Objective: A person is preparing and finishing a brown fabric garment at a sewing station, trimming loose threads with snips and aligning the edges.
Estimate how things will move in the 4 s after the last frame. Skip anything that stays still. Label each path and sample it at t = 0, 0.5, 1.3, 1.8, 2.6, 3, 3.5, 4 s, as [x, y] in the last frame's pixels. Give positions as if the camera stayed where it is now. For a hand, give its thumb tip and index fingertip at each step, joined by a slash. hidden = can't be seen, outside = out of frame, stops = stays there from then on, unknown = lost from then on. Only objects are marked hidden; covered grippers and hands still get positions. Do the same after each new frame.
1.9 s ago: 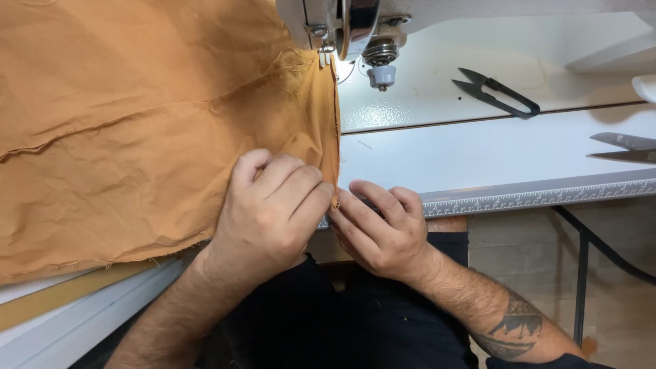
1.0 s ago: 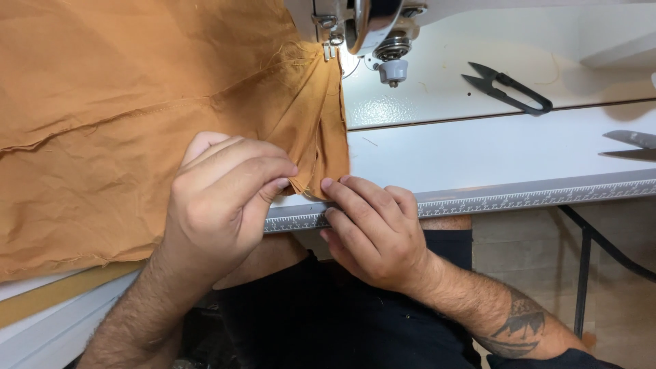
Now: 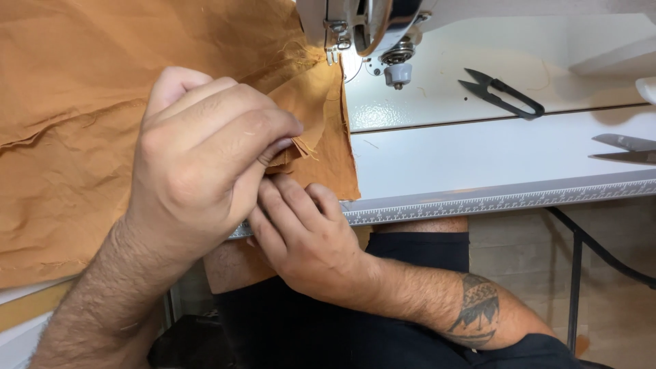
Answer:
brown fabric garment: [123, 118] [108, 115] [169, 120] [167, 120] [154, 119] [133, 117] [138, 112] [148, 109]
left hand: [276, 110]/[290, 141] [286, 83]/[297, 122] [324, 177]/[330, 184] [329, 178]/[339, 178] [326, 192]/[342, 185] [334, 98]/[326, 75] stops
right hand: [252, 222]/[252, 201] [245, 194]/[242, 187] [351, 221]/[348, 205] [354, 214]/[351, 210] [348, 148]/[343, 117] [349, 150]/[347, 110] [357, 128]/[347, 75] [360, 128]/[346, 67]

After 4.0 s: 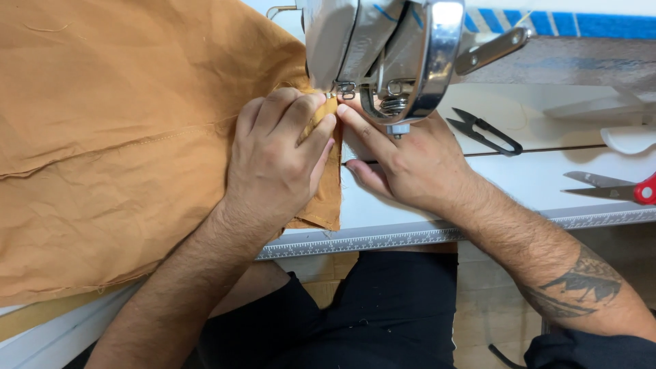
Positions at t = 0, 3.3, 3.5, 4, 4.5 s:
brown fabric garment: [149, 144] [113, 149] [121, 144] [145, 137] [145, 136]
left hand: [327, 135]/[330, 117] [334, 166]/[327, 135] stops
right hand: [354, 161]/[343, 107] [654, 209]/outside [577, 181]/[616, 158] [569, 169]/[613, 141] [566, 168]/[592, 147]

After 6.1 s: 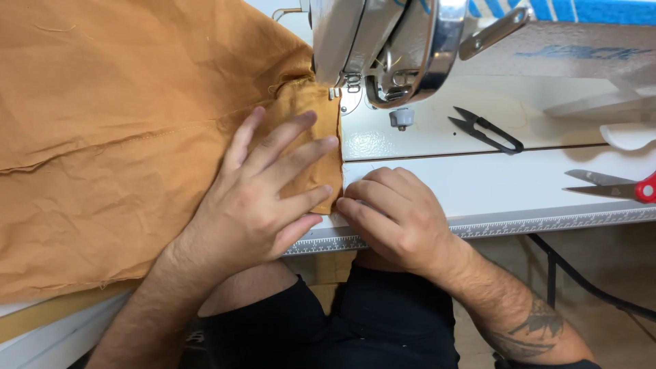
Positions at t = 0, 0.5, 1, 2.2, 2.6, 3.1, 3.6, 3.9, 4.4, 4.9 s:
brown fabric garment: [149, 144] [158, 147] [161, 144] [131, 121] [128, 97] [122, 98] [119, 89] stops
left hand: [323, 204]/[316, 196] [333, 196]/[314, 204] [333, 203]/[309, 194] [324, 192]/[328, 145] [320, 128]/[314, 117] [321, 128]/[315, 104] [322, 112]/[308, 97] [317, 91]/[301, 90] [312, 85]/[300, 81] [320, 101]/[306, 91]
right hand: [342, 205]/[344, 200] [332, 206]/[341, 199] [343, 201]/[344, 199] [338, 200]/[335, 159] [340, 185]/[338, 133] [606, 168]/[640, 144] [589, 161]/[624, 137] [593, 163]/[625, 138] [575, 147]/[574, 146] [581, 158]/[601, 140]

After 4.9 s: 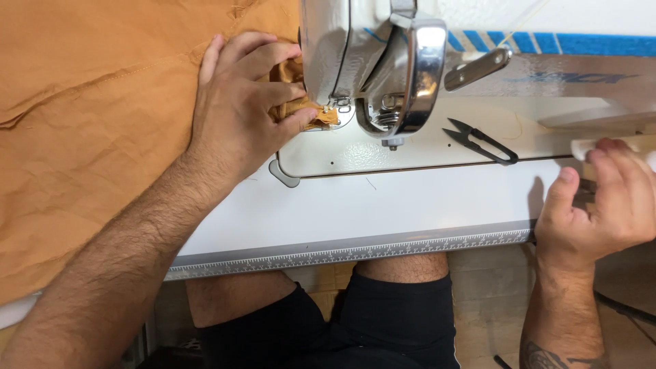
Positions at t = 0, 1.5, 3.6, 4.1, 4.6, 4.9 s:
brown fabric garment: [113, 108] [109, 113] [79, 111] [17, 110] outside outside
left hand: [316, 115]/[302, 105] [318, 109]/[301, 102] [310, 102]/[304, 69] [224, 119]/[216, 61] [225, 149]/[209, 137] [255, 185]/[245, 197]
right hand: [575, 171]/[595, 152] [594, 186]/[633, 162] unknown

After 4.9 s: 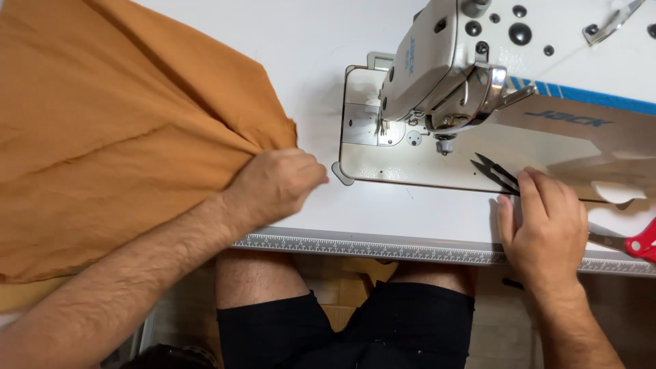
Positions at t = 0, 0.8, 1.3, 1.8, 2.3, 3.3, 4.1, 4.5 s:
brown fabric garment: [123, 138] [229, 141] [246, 147] [246, 147] [256, 149] [269, 154] [241, 168] [247, 163]
black thread snips: [502, 177] [453, 205] [439, 194] [427, 188] [428, 189] [485, 177] [486, 178] [492, 183]
left hand: [324, 175]/[315, 183] [413, 167]/[408, 170] [413, 178]/[412, 178] [413, 172]/[410, 173] [418, 174]/[416, 174] [323, 81]/[330, 85] [373, 182]/[360, 180] [382, 175]/[365, 173]
right hand: [507, 195]/[521, 175] [472, 214]/[454, 187] [438, 192]/[417, 178] [411, 188]/[419, 182] [406, 192]/[416, 186] [477, 175]/[484, 161] [466, 175]/[483, 168] [374, 241]/[383, 220]

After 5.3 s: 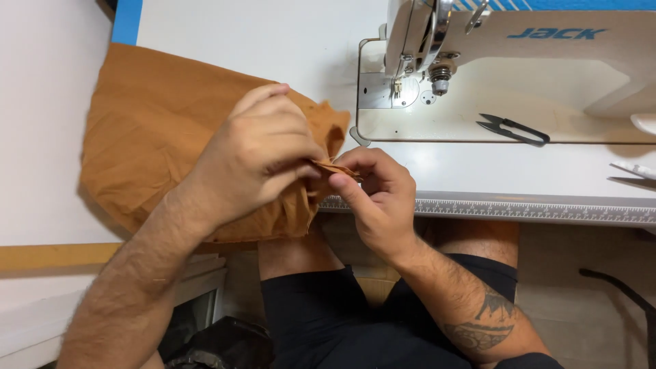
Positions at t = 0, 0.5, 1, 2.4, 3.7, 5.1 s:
brown fabric garment: [184, 144] [204, 130] [217, 121] outside outside [272, 327]
left hand: [321, 161]/[317, 161] [346, 117]/[338, 121] [333, 83]/[321, 96] unknown
right hand: [338, 176]/[343, 167] [340, 155]/[339, 139] [327, 144]/[330, 133] unknown

